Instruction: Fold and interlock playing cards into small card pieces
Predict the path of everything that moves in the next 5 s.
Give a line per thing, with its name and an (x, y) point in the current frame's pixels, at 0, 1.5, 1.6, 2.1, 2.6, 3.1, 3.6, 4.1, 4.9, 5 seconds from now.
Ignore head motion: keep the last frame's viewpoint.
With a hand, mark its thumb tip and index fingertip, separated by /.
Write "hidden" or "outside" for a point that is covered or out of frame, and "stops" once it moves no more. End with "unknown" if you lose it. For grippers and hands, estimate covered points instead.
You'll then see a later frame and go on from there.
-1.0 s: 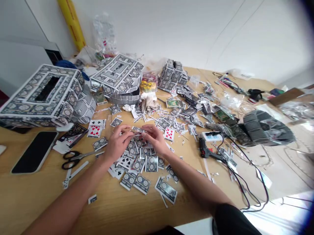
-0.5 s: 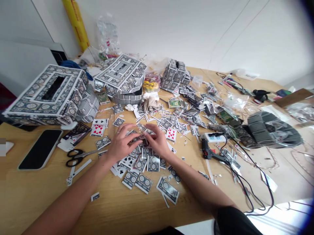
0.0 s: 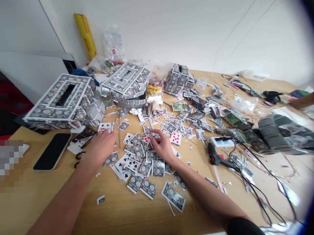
folded patterned playing card piece: (155, 136) (146, 142) (146, 142) (147, 142) (146, 143) (147, 142) (146, 135) (147, 141) (156, 138) (156, 137)
left hand: (109, 144)/(112, 140) (149, 146)/(149, 136) (150, 147)/(148, 136) (152, 151)/(152, 134) (151, 150)/(150, 135) (152, 150)/(150, 134) (146, 144)/(143, 131) (134, 141)/(141, 137) (135, 135)/(134, 130) (133, 137)/(135, 130)
right hand: (151, 137)/(150, 132) (148, 138)/(147, 137) (148, 138)/(147, 138) (148, 142)/(148, 136) (148, 142)/(147, 137) (148, 142)/(147, 136) (152, 136)/(150, 134) (144, 148)/(147, 138) (152, 135)/(152, 130) (152, 136)/(150, 133)

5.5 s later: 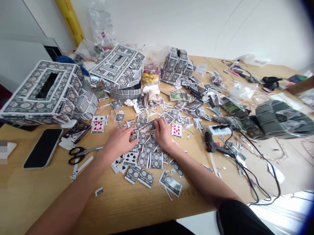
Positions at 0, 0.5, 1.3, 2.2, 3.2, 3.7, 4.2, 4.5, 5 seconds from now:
folded patterned playing card piece: (153, 125) hidden hidden (144, 129) (143, 136) (143, 130) (145, 129) (148, 129) (154, 125)
folded playing card piece with white face: (133, 136) hidden hidden hidden hidden (134, 135) (137, 134) (136, 135) (143, 130)
left hand: (136, 137)/(133, 136) (149, 160)/(151, 146) (157, 160)/(164, 154) (145, 135)/(143, 124) (147, 143)/(144, 128) (142, 138)/(138, 124) (139, 137)/(140, 127) (140, 135)/(140, 131) (144, 139)/(146, 132)
right hand: (155, 122)/(152, 123) (152, 124)/(151, 121) (158, 120)/(154, 119) (147, 135)/(145, 125) (145, 137)/(144, 135) (147, 132)/(144, 126) (143, 134)/(142, 124) (144, 132)/(143, 120) (152, 125)/(151, 121)

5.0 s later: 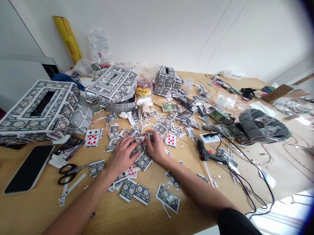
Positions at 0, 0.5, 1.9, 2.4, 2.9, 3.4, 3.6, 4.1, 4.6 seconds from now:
folded patterned playing card piece: (148, 137) (148, 136) (142, 141) (144, 139) (141, 143) (138, 144) (139, 144) (141, 145) (142, 145)
folded playing card piece with white face: (137, 142) (136, 143) (128, 142) (131, 143) (131, 146) (127, 146) (127, 146) (131, 141) (131, 139)
left hand: (139, 152)/(141, 144) (136, 148)/(138, 145) (128, 144)/(125, 143) (131, 144)/(127, 151) (133, 146)/(131, 151) (129, 146)/(127, 147) (129, 145)/(130, 144) (129, 144)/(128, 148) (129, 143)/(128, 148)
right hand: (146, 137)/(145, 133) (145, 138)/(146, 131) (143, 144)/(141, 142) (141, 144)/(142, 135) (140, 148)/(136, 138) (140, 145)/(134, 140) (138, 146)/(134, 139) (138, 144)/(137, 139) (138, 145)/(137, 139)

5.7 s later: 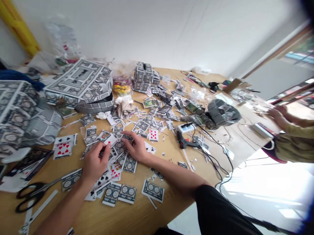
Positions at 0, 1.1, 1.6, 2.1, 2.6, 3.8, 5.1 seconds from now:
folded patterned playing card piece: (127, 139) (124, 141) (123, 142) (124, 141) (125, 141) (124, 145) (122, 141)
folded playing card piece with white face: (110, 141) (115, 145) (114, 145) (114, 146) (115, 145) (112, 149) (111, 144)
left hand: (111, 146)/(109, 152) (116, 150)/(116, 149) (117, 150)/(115, 153) (117, 150)/(114, 145) (117, 150)/(114, 145) (117, 149)/(115, 146) (114, 149)/(112, 139)
right hand: (124, 141)/(123, 134) (119, 144)/(123, 142) (119, 146)/(122, 143) (119, 145)/(123, 141) (122, 143)/(124, 141) (129, 150)/(121, 145) (122, 141)/(122, 142)

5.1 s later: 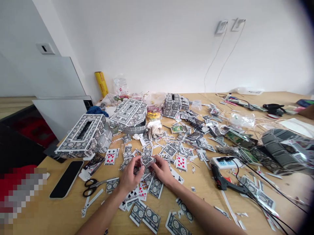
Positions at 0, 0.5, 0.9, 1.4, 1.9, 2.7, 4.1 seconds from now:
left hand: (142, 167)/(141, 158) (142, 166)/(143, 159) (144, 167)/(145, 160) (144, 167)/(145, 162) (145, 167)/(146, 161) (143, 168)/(143, 158) (141, 165)/(141, 164)
right hand: (149, 162)/(149, 162) (151, 166)/(155, 163) (148, 163)/(152, 163) (148, 164)/(153, 165) (146, 169)/(148, 168) (146, 171)/(148, 165) (148, 165)/(147, 163)

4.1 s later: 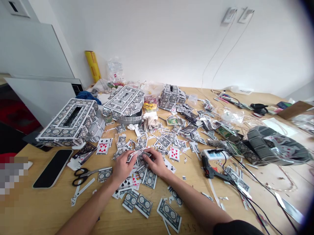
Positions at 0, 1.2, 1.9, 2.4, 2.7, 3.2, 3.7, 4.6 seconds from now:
right hand: (143, 155)/(142, 153) (141, 158)/(141, 155) (143, 156)/(142, 154) (143, 155)/(143, 153) (144, 154)/(145, 151) (141, 162)/(144, 160) (139, 168)/(141, 164) (141, 159)/(145, 155)

